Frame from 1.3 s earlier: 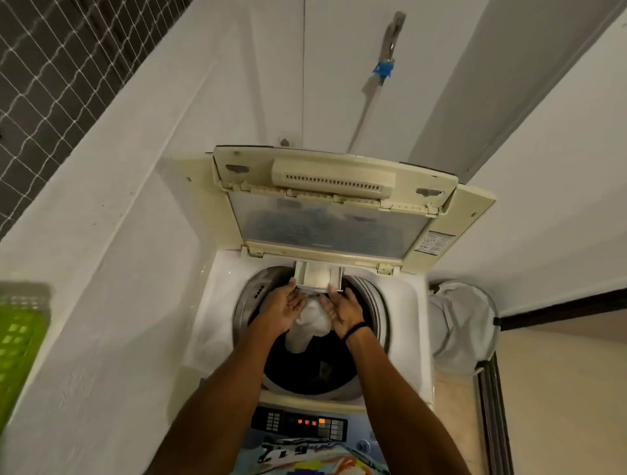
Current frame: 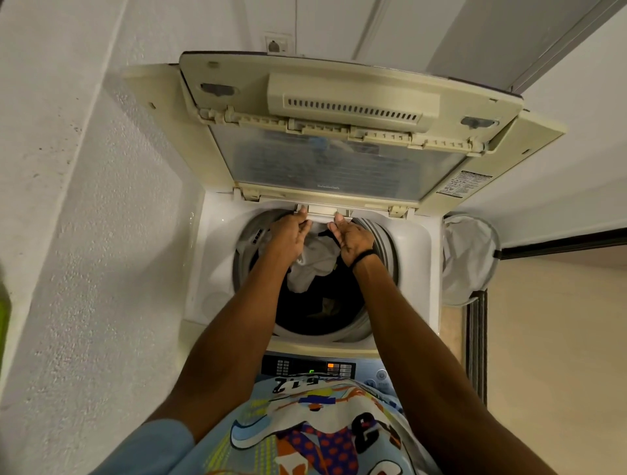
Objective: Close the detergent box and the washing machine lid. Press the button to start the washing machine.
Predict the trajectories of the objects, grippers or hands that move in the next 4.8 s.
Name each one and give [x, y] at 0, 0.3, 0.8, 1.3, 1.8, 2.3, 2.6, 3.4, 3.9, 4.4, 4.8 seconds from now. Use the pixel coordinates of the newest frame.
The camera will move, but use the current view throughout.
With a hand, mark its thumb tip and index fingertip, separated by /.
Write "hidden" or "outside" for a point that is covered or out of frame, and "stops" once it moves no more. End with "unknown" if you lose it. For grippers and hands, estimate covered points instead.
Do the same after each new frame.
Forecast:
white detergent drawer: [322, 212] [322, 212] [324, 211] [321, 209] [321, 210] [321, 210] [323, 212] [331, 243] hidden hidden hidden
folding washing machine lid with window: [335, 149] [335, 149] [335, 149] [335, 149] [335, 149] [335, 149] [335, 149] [341, 148] [323, 265] [319, 262] [318, 262]
left hand: [308, 210]/[307, 211] [308, 212]/[308, 211] [309, 213]/[308, 214] [309, 210]/[309, 212] [311, 213]/[310, 214] [312, 213]/[310, 214] [309, 210]/[310, 215] [345, 78]/[317, 80] [315, 357]/[286, 350] [302, 349]/[297, 339] [285, 395]/[290, 390]
right hand: [335, 220]/[336, 221] [332, 223]/[334, 221] [333, 227]/[334, 223] [333, 221]/[335, 218] [334, 220]/[333, 219] [335, 221]/[335, 220] [335, 223]/[334, 223] [372, 86]/[392, 88] [323, 357]/[354, 349] [338, 347]/[335, 351] [359, 391]/[357, 420]

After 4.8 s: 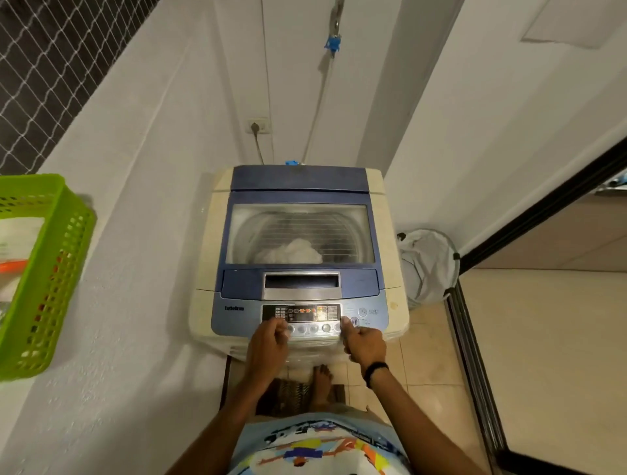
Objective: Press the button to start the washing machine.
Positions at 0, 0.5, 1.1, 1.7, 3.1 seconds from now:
left hand: [283, 333]/[287, 327] [284, 362]/[287, 355] [271, 346]/[272, 339] [283, 344]/[285, 337] [303, 346]/[306, 337]
right hand: [344, 316]/[347, 344] [333, 326]/[335, 344] [333, 333]/[338, 337] [358, 322]/[353, 344] [361, 322]/[352, 352]

